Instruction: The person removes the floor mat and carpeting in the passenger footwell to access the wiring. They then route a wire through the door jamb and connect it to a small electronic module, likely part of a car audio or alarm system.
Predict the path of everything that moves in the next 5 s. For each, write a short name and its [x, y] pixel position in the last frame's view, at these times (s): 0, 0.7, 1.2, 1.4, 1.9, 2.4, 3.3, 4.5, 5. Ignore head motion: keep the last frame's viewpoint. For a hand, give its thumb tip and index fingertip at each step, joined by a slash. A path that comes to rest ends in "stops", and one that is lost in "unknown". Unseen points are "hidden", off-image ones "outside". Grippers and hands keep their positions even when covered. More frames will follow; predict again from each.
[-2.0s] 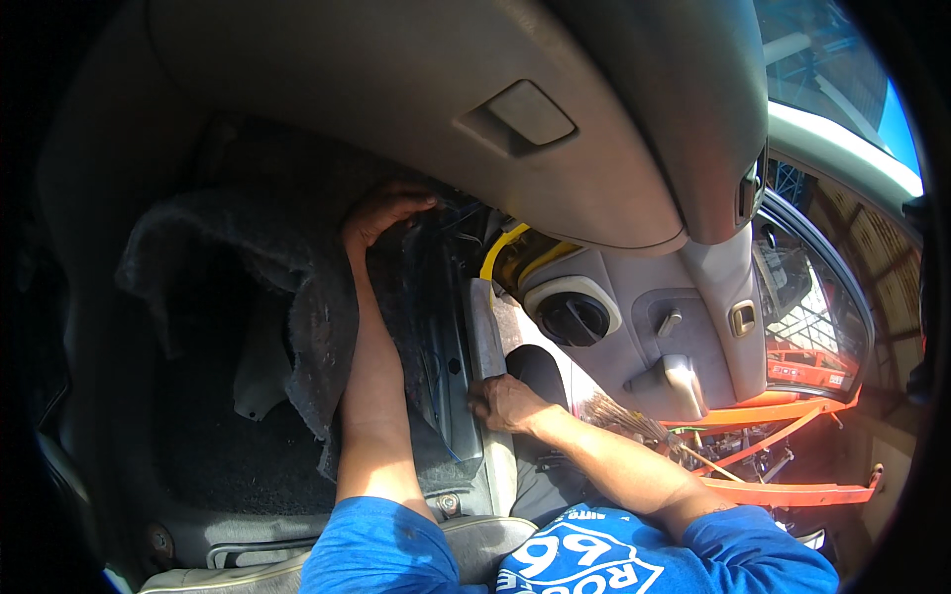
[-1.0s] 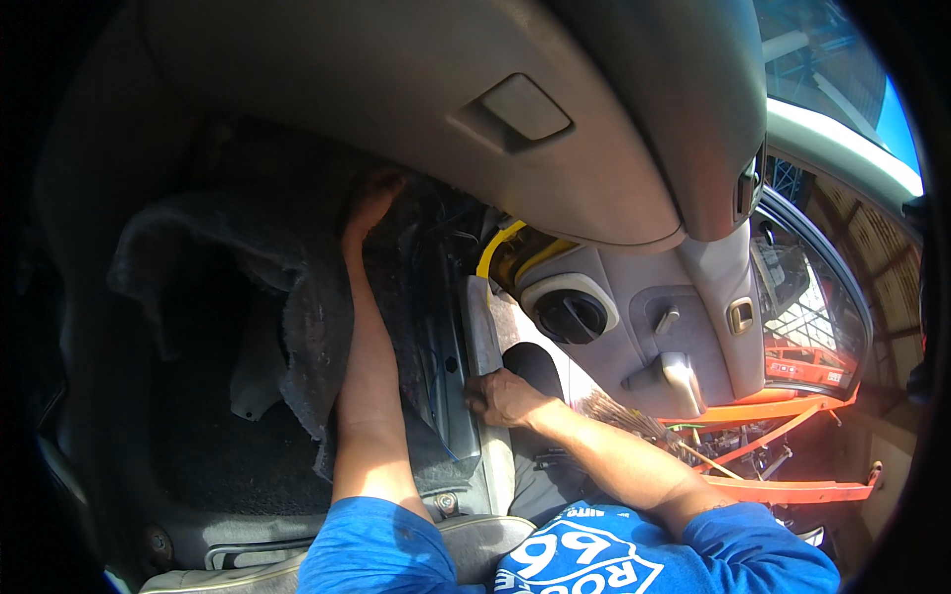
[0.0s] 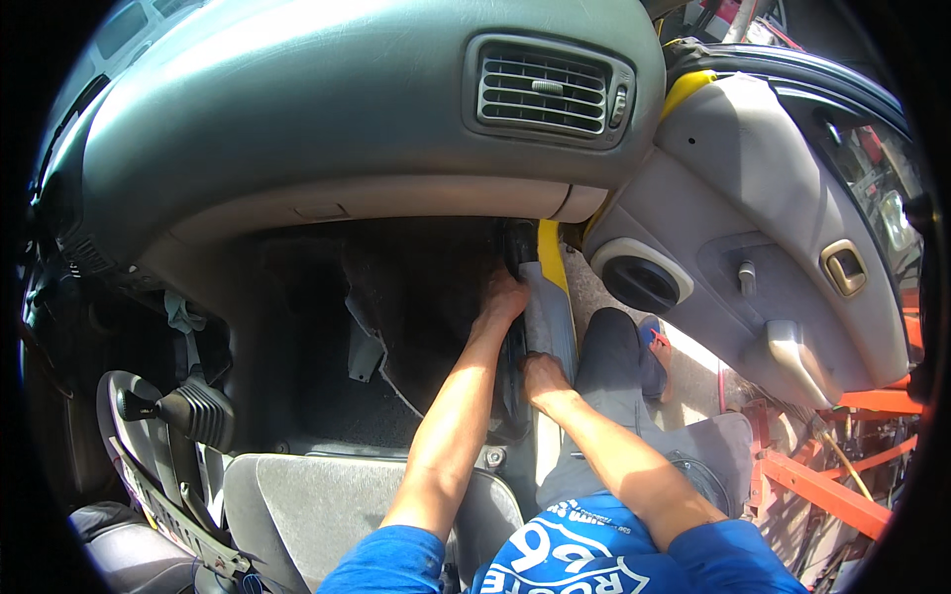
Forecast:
black key fob with keys: hidden [412, 396] [412, 396] [412, 396] [418, 409] [426, 428] [573, 471] outside outside
black door lock actuator with blue and green leads: hidden [442, 578] [442, 578] [442, 578] [442, 578] [442, 578] [456, 554] hidden outside
left hand: [515, 270]/[500, 256] [345, 530]/[306, 528] [357, 531]/[316, 530] [357, 530]/[315, 528] [365, 518]/[320, 516] [387, 535]/[349, 537] [456, 552]/[433, 559] unknown
right hand: [528, 381]/[522, 370] [450, 502]/[425, 469] [456, 505]/[420, 469] [457, 507]/[422, 467] [412, 392]/[402, 370] [419, 441]/[429, 418] [581, 465]/[573, 463] outside outside

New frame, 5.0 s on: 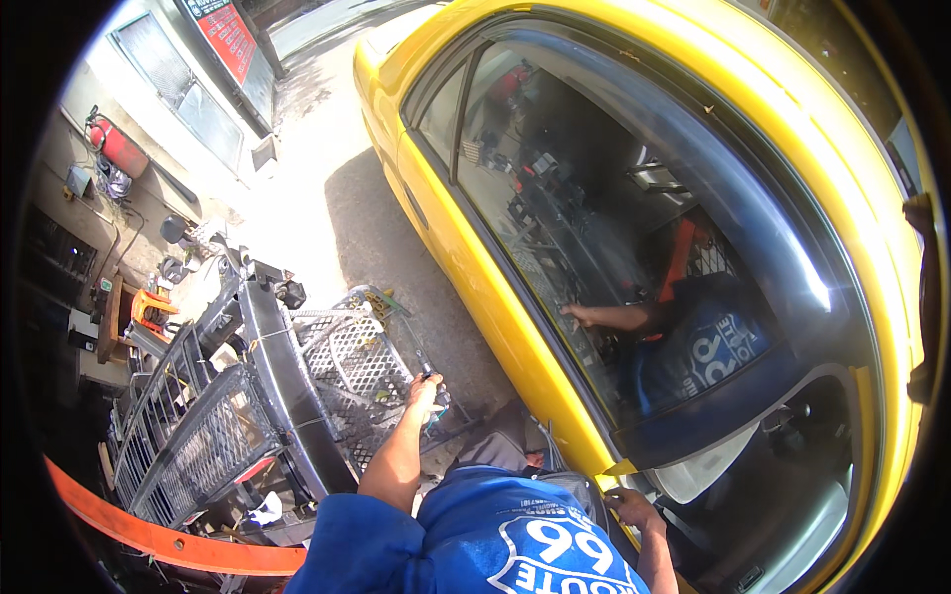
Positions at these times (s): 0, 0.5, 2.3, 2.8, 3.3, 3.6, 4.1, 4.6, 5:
black key fob with keys: [612, 502] hidden hidden [312, 77] hidden hidden hidden hidden hidden
black door lock actuator with blue and green leads: [431, 383] [382, 285] [280, 109] [291, 77] [354, 35] [386, 20] [450, 1] outside outside
left hand: [438, 377]/[435, 377] [376, 272]/[381, 278] [286, 115]/[287, 115] [295, 84]/[295, 85] [352, 44]/[356, 40] [382, 30]/[387, 26] [447, 9]/[454, 7] outside outside
right hand: [606, 502]/[609, 498] [573, 483]/[572, 488] [387, 180]/[390, 184] [299, 74]/[305, 76] [364, 36]/[367, 39] [394, 22]/[395, 27] [456, 3]/[454, 7] outside outside

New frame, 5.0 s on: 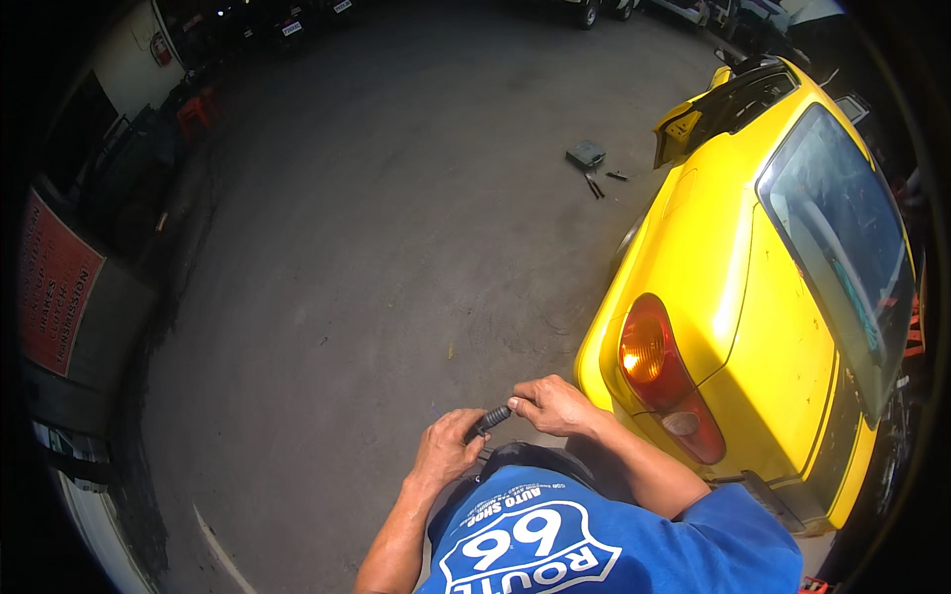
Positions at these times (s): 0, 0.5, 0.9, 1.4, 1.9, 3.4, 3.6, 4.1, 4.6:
black key fob with keys: hidden [601, 229] [712, 145] [711, 141] hidden hidden hidden hidden hidden
black door lock actuator with blue and green leads: [487, 422] [500, 229] [482, 132] [511, 82] [562, 83] [615, 108] [628, 133] [631, 167] [636, 173]
yellow rear car door: [691, 126] [691, 126] [691, 126] [700, 110] [659, 102] [638, 79] stops
left hand: [489, 439]/[486, 419] [502, 240]/[498, 228] [479, 122]/[481, 132] [508, 76]/[510, 86] [556, 75]/[558, 83] [603, 99]/[607, 102] [614, 126]/[619, 128] [619, 158]/[622, 163] [631, 167]/[629, 173]
right hand: [514, 405]/[524, 409] [597, 218]/[595, 227] [705, 116]/[716, 128] [707, 117]/[725, 140] [622, 74]/[634, 75] [647, 85]/[637, 94] [648, 103]/[649, 111] [640, 142]/[639, 146] [634, 168]/[633, 170]

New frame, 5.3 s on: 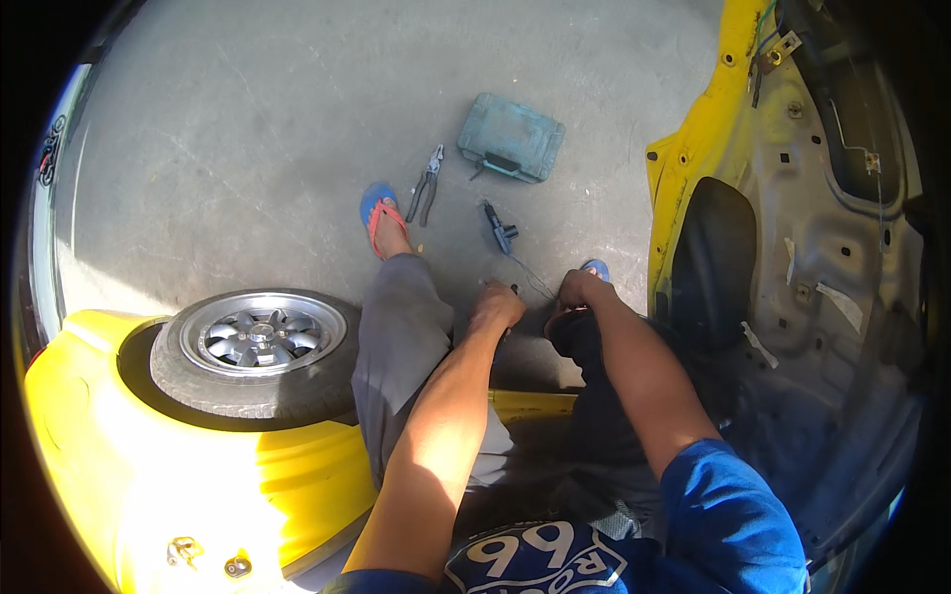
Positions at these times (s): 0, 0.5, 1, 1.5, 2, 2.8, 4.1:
black key fob with keys: hidden hidden hidden hidden hidden [655, 503] [681, 507]
black door lock actuator with blue and green leads: [507, 309] [513, 323] [522, 342] [534, 370] [507, 443] [350, 367] [350, 367]
black and silver door lock actuator: [499, 229] [568, 252] [560, 334] [597, 350] [582, 413] [472, 374] [467, 363]
thin two-strand door wire: [544, 288] [594, 292] [690, 560] [700, 559] outside stops
left hand: [514, 306]/[502, 294] [567, 271]/[583, 247] [546, 367]/[562, 298] [577, 419]/[566, 366] [595, 467]/[580, 455] [452, 441]/[467, 384] [443, 404]/[465, 361]
right hand: [558, 300]/[576, 277] [615, 291]/[611, 283] [721, 491]/[727, 474] [719, 493]/[731, 476] [549, 530]/[585, 515] [636, 519]/[665, 465] [676, 516]/[683, 492]

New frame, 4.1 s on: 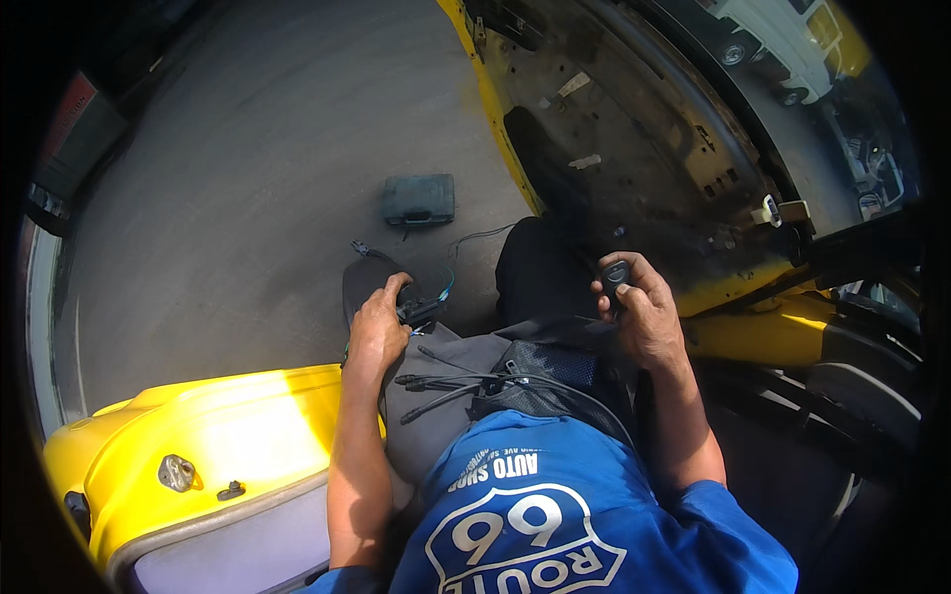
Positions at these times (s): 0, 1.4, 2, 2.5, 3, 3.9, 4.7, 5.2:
black key fob with keys: [615, 279] [482, 277] hidden hidden hidden hidden hidden hidden
black and silver door lock actuator: [421, 312] [421, 272] [397, 253] [405, 260] [414, 255] [431, 271] [365, 228] [342, 268]
thin two-strand door wire: [480, 235] [484, 229] [484, 224] [501, 212] [478, 223] [501, 231] [504, 229] hidden
left hand: [406, 331]/[404, 282] [430, 285]/[424, 267] [417, 252]/[419, 256] [425, 263]/[424, 271] [430, 255]/[429, 260] [444, 286]/[434, 289] [384, 235]/[381, 238] [351, 237]/[353, 241]
right hand: [621, 291]/[601, 264] [449, 264]/[441, 262] [473, 290]/[474, 281] [452, 255]/[454, 252] [487, 202]/[489, 201] [462, 287]/[459, 278] [502, 234]/[504, 232] [530, 230]/[528, 229]

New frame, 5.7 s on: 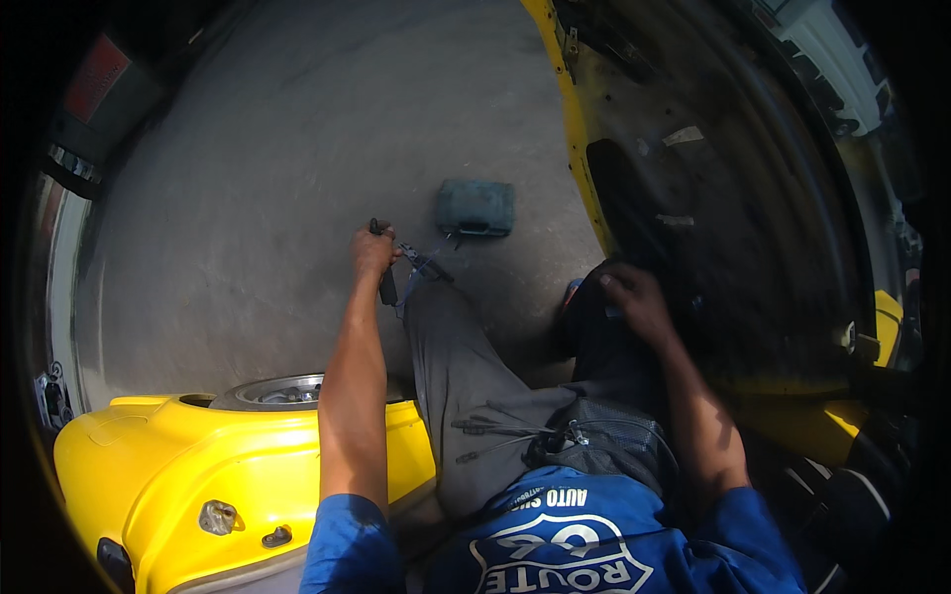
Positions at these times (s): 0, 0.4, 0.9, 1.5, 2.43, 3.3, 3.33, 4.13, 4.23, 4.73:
black door lock actuator with blue and green leads: hidden [437, 391] [419, 398] [457, 408] stops
black and silver door lock actuator: [385, 270] [397, 330] stops
left hand: [389, 228]/[387, 229] [406, 329]/[400, 327] [493, 393]/[488, 369] [555, 421]/[552, 417] [558, 315]/[554, 299] [574, 324]/[570, 318] [572, 324]/[567, 318] [571, 314]/[572, 312] [570, 313]/[571, 311] [580, 326]/[580, 328]
right hand: [604, 279]/[599, 276] [614, 276]/[610, 272] [612, 290]/[608, 281] [613, 289]/[610, 282] [584, 319]/[582, 307] [588, 309]/[579, 303] [590, 309]/[580, 303] [583, 317]/[580, 313] [583, 318]/[582, 314] [591, 328]/[586, 319]

